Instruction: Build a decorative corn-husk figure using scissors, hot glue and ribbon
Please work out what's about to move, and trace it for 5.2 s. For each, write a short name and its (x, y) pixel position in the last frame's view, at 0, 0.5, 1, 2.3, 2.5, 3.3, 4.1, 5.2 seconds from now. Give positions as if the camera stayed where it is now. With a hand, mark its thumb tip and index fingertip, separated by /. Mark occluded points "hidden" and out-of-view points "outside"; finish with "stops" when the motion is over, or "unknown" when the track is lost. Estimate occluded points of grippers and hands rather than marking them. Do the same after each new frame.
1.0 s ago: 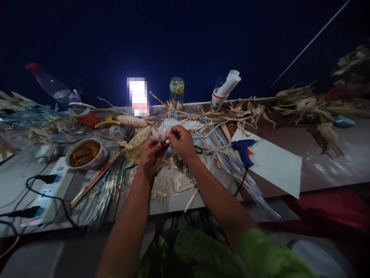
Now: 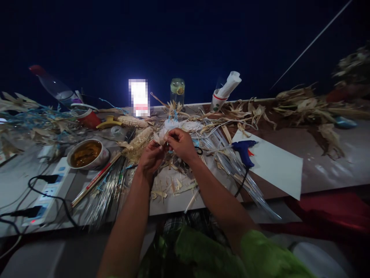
small corn-husk flower: (160, 137) (161, 136) (161, 136) (158, 136) (157, 135) (159, 136) (160, 135) (170, 140)
left hand: (165, 148)/(163, 140) (165, 146)/(162, 140) (164, 146)/(159, 142) (159, 146)/(154, 142) (159, 145)/(153, 142) (160, 146)/(155, 143) (162, 145)/(156, 141) (172, 148)/(168, 144)
right hand: (165, 137)/(169, 139) (167, 136)/(169, 138) (167, 136)/(168, 139) (164, 139)/(164, 142) (165, 142)/(166, 145) (187, 139)/(185, 138) (165, 135)/(167, 141) (175, 139)/(175, 144)

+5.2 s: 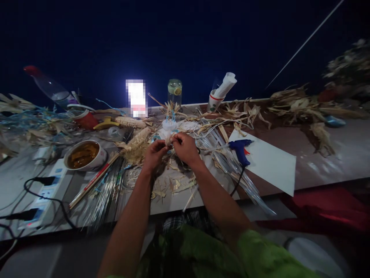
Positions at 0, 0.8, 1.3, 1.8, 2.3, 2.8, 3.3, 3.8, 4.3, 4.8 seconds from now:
small corn-husk flower: (168, 141) (167, 140) (167, 141) (167, 139) (169, 140) (165, 138) (166, 138) (164, 140) (160, 142) (162, 140)
left hand: (170, 148)/(166, 144) (165, 147)/(163, 145) (165, 148)/(164, 145) (164, 146)/(163, 144) (168, 146)/(166, 144) (167, 145)/(164, 142) (162, 144)/(160, 142) (160, 144)/(157, 143) (161, 145)/(156, 144) (165, 146)/(163, 142)
right hand: (173, 139)/(173, 144) (172, 137)/(173, 144) (173, 138)/(175, 140) (172, 134)/(173, 142) (186, 133)/(185, 135) (167, 141)/(167, 141) (169, 142)/(169, 144) (169, 142)/(168, 146) (164, 147)/(165, 145) (166, 145)/(167, 143)

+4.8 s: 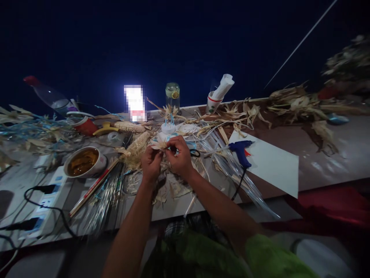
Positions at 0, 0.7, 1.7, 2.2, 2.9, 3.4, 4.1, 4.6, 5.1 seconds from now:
small corn-husk flower: (160, 144) (156, 147) (168, 155) (169, 154) (166, 149) (164, 147) (161, 147) (158, 145) (156, 145)
blue hot glue gun: (240, 150) (240, 150) (240, 150) (240, 150) (240, 150) (240, 148) (253, 130) (191, 145) (205, 137)
left hand: (164, 151)/(162, 147) (161, 155)/(158, 148) (166, 162)/(167, 156) (166, 160)/(165, 155) (163, 157)/(162, 154) (161, 155)/(159, 152) (159, 156)/(158, 153) (156, 154)/(156, 152) (157, 149)/(156, 150)
right hand: (165, 149)/(166, 148) (166, 152)/(162, 151) (170, 147)/(172, 151) (170, 145)/(174, 151) (197, 142)/(197, 140) (235, 156)/(244, 153) (246, 147)/(237, 141) (195, 157)/(187, 152) (202, 151)/(195, 143)

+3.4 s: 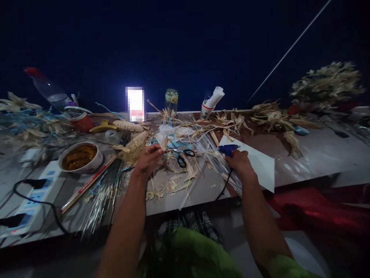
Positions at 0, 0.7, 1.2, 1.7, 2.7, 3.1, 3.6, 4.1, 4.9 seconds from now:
small corn-husk flower: (164, 144) (162, 144) (159, 141) (157, 142) (169, 139) (173, 148) (176, 148) (175, 148) (169, 147)
blue hot glue gun: (229, 150) (240, 131) (191, 140) (203, 134) (198, 134) (199, 133) (195, 135) (195, 135) (204, 146)
left hand: (161, 151)/(159, 149) (160, 151)/(158, 149) (158, 149)/(157, 148) (158, 146)/(156, 147) (170, 149)/(169, 147) (174, 155)/(173, 147) (173, 155)/(174, 151) (173, 154)/(173, 152) (167, 153)/(165, 149)
right hand: (225, 157)/(232, 154) (235, 144)/(228, 140) (194, 151)/(186, 148) (200, 147)/(193, 141) (186, 139)/(188, 138) (186, 140)/(188, 138) (182, 144)/(183, 142) (182, 143)/(183, 141) (201, 159)/(194, 154)

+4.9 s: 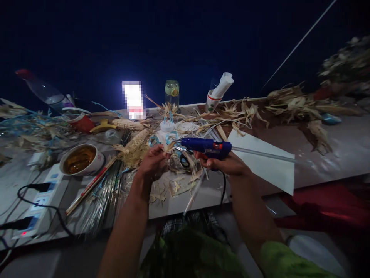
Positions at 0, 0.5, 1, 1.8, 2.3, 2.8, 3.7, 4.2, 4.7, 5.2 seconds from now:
small corn-husk flower: (168, 148) (168, 149) (169, 150) (168, 149) (168, 149) (168, 149) (167, 148) (165, 145) stops
blue hot glue gun: (207, 148) (199, 150) (198, 151) (196, 153) (196, 153) (198, 151) (195, 151) (211, 147) (244, 142) (239, 149)
right hand: (204, 163)/(196, 156) (198, 165)/(193, 160) (195, 165)/(194, 161) (194, 167)/(194, 164) (194, 165)/(194, 162) (196, 163)/(195, 161) (194, 165)/(191, 160) (209, 162)/(198, 155) (233, 147)/(238, 147) (234, 155)/(244, 155)

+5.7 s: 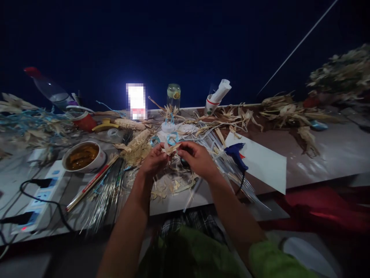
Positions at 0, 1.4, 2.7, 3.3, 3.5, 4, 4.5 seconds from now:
small corn-husk flower: (169, 148) (171, 147) (171, 146) (172, 146) (171, 147) (163, 138) (170, 139)
left hand: (167, 156)/(168, 149) (169, 154)/(167, 149) (169, 151)/(167, 148) (170, 150)/(167, 146) (171, 152)/(167, 148) (165, 147)/(162, 144) (167, 147)/(166, 144)
right hand: (177, 152)/(175, 148) (175, 147)/(174, 154) (171, 151)/(172, 151) (171, 150)/(172, 149) (172, 150)/(173, 151) (171, 148)/(170, 142) (168, 144)/(169, 145)

